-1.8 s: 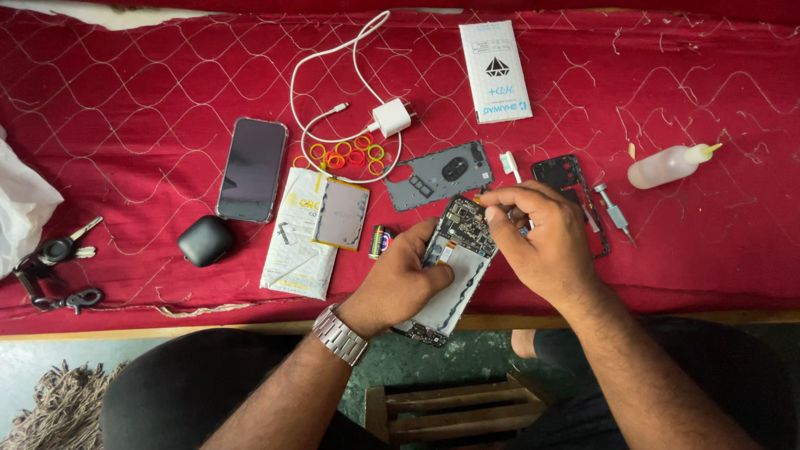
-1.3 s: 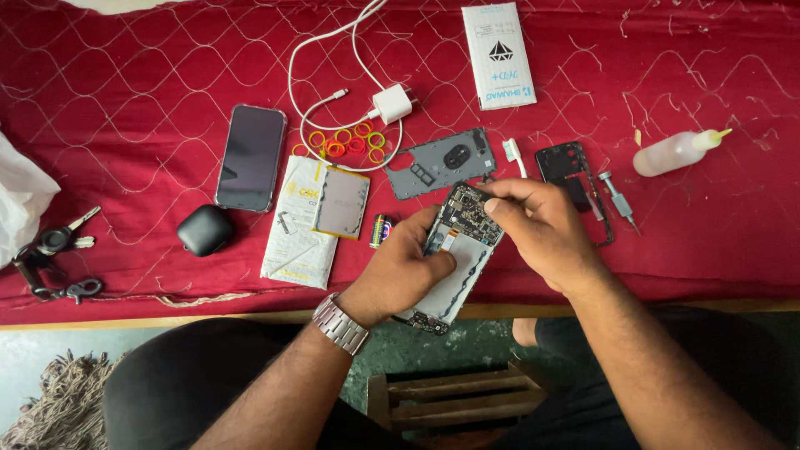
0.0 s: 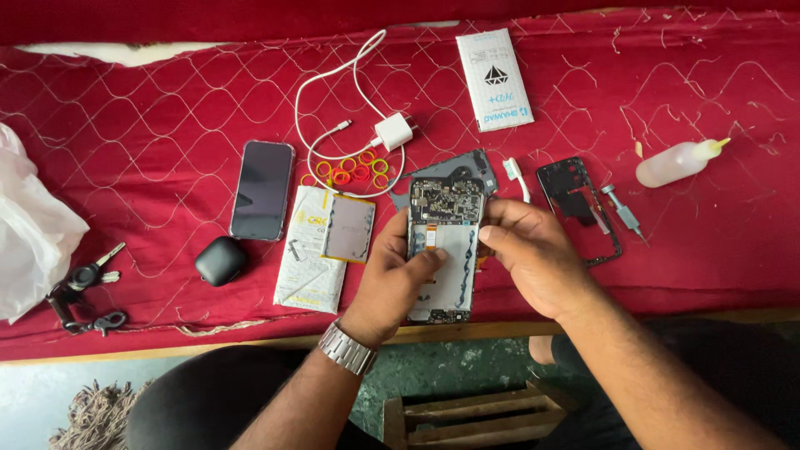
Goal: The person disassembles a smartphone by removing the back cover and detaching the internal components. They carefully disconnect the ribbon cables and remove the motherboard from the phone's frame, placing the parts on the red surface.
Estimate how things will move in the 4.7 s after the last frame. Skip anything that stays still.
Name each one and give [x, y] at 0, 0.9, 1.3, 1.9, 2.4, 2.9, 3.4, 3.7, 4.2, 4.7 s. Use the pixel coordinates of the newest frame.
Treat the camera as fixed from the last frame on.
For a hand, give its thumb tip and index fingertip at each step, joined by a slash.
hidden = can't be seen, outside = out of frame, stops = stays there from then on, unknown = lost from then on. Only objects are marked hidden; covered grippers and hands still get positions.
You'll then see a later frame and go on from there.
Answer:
opened smartphone with exposed motherboard: [444, 250] [446, 257] [446, 260] [424, 266] [429, 266] [427, 268] [427, 258] stops
left hand: [442, 252]/[445, 220] [443, 259]/[448, 222] [445, 261]/[450, 226] [451, 246]/[441, 234] [454, 247]/[440, 236] [461, 256]/[425, 246] [464, 254]/[422, 252] [463, 253]/[425, 245] [461, 255]/[415, 257] [462, 255]/[415, 259]
right hand: [486, 229]/[466, 218] [491, 226]/[492, 205] [490, 224]/[493, 205] [482, 222]/[478, 214] [484, 234]/[478, 219] [474, 238]/[473, 232] [471, 243]/[476, 232] [482, 233]/[481, 225] [471, 242]/[472, 231] [472, 243]/[476, 228]

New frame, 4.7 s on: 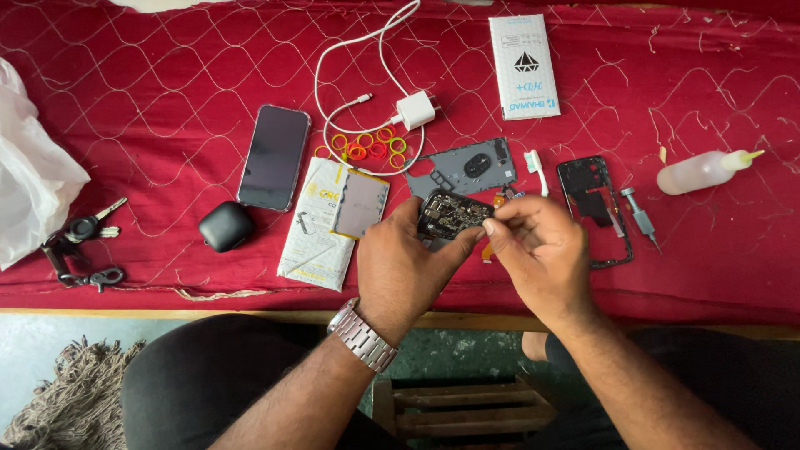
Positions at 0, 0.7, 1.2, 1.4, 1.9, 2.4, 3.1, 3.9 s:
right hand: [490, 226]/[496, 211] [504, 217]/[498, 207] [499, 221]/[499, 211] stops

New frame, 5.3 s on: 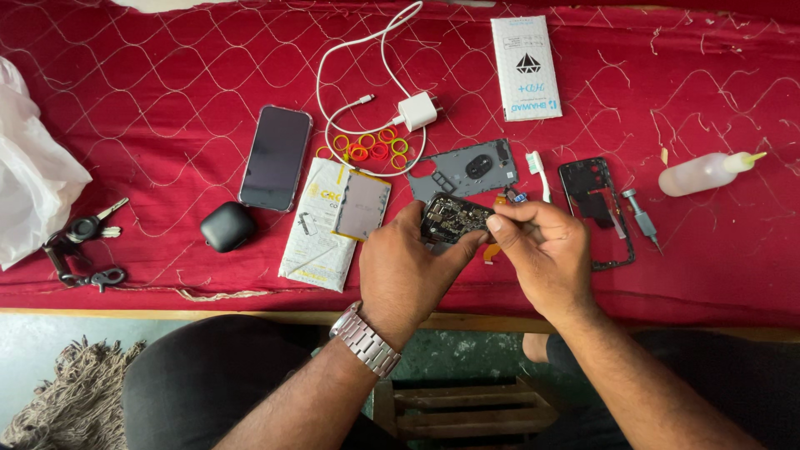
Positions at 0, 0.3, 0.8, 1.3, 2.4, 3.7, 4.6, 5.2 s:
opened smartphone with exposed motherboard: [448, 236] [447, 236] [448, 236] [449, 238] [451, 239] [372, 206] [360, 207] [349, 209]
left hand: [487, 240]/[437, 236] [489, 243]/[438, 237] [488, 242]/[438, 236] [488, 243]/[436, 238] [490, 245]/[439, 235] [372, 156]/[362, 148] [265, 148]/[336, 143] [241, 151]/[331, 135]
right hand: [495, 223]/[494, 212] [496, 222]/[494, 214] [497, 223]/[497, 215] [498, 226]/[498, 213] [497, 225]/[499, 217] [528, 213]/[517, 218] [412, 280]/[438, 226] [499, 229]/[502, 225]

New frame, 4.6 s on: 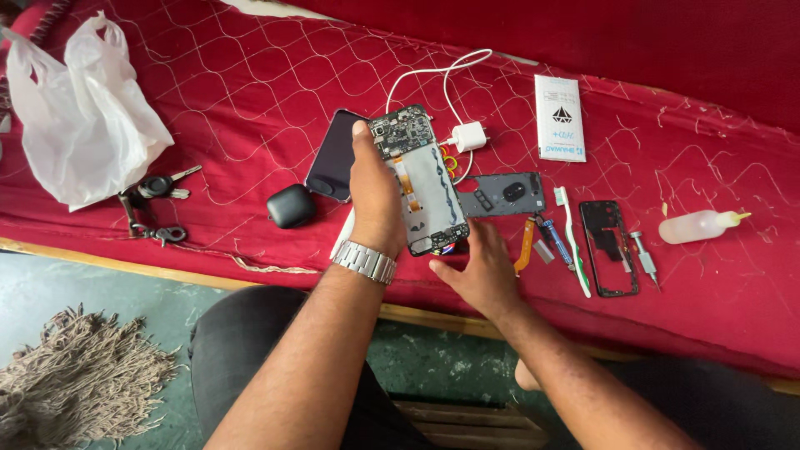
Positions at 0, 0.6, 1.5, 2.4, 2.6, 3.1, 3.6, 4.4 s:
opened smartphone with exposed motherboard: [419, 181] [410, 182] [433, 187] [435, 201] [438, 200] [438, 204] [462, 229] [478, 247]
white and green toothbrush: [572, 241] [572, 241] [572, 215] hidden hidden hidden [580, 169] [580, 169]
small blue screwdriver: [559, 244] [559, 244] [566, 215] hidden hidden hidden hidden [562, 188]
left hand: [353, 121]/[406, 127] [336, 119]/[402, 120] [353, 124]/[432, 135] [372, 128]/[444, 148] [382, 127]/[448, 151] [386, 135]/[447, 157] [454, 200]/[448, 155] [491, 221]/[494, 224]
right hand: [435, 263]/[464, 216] [509, 227]/[510, 226] [536, 234]/[546, 233] [514, 191]/[516, 185] [520, 189]/[522, 185] [521, 195]/[522, 190] [543, 198]/[546, 189] [504, 227]/[514, 215]

